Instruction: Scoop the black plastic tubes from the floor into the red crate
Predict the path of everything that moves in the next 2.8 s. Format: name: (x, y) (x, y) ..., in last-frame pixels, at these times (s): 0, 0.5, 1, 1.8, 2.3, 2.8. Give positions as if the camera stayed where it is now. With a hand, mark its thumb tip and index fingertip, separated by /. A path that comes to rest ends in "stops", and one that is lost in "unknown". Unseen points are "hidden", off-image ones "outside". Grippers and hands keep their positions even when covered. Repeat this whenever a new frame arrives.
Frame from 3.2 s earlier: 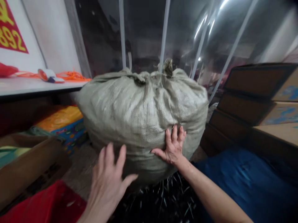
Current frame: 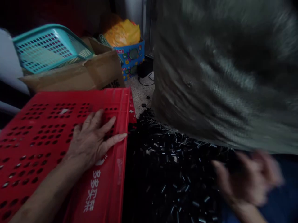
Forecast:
large gray-green woven sack: (223, 71) (276, 37) (261, 53) outside (291, 32) (295, 36)
left hand: (119, 132)/(113, 120) (271, 83)/outside (277, 80)/outside outside outside outside

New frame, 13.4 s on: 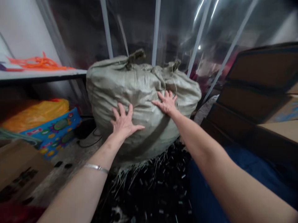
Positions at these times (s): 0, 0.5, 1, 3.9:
large gray-green woven sack: (141, 111) (145, 98) (150, 100) (142, 139)
pile of black plastic tubes: (149, 189) (149, 189) (149, 189) outside
left hand: (145, 123)/(131, 103) (145, 122)/(134, 100) (139, 118)/(119, 102) outside
right hand: (153, 101)/(158, 92) (153, 98)/(158, 94) (162, 102)/(164, 97) outside

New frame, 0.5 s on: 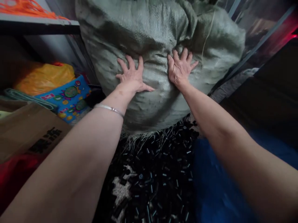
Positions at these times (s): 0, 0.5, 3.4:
large gray-green woven sack: (156, 65) (161, 68) (149, 114)
pile of black plastic tubes: (156, 173) (156, 173) (132, 204)
left hand: (155, 94)/(141, 61) (147, 86)/(121, 63) outside
right hand: (169, 58)/(176, 53) (180, 68)/(183, 61) (156, 214)/(164, 205)

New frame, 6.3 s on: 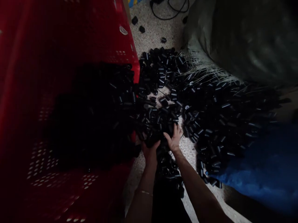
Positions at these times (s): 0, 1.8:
pile of black plastic tubes: (161, 118) (143, 114)
left hand: (158, 138)/(147, 135) (146, 130)/(144, 130)
right hand: (165, 134)/(175, 125) (145, 120)/(147, 112)

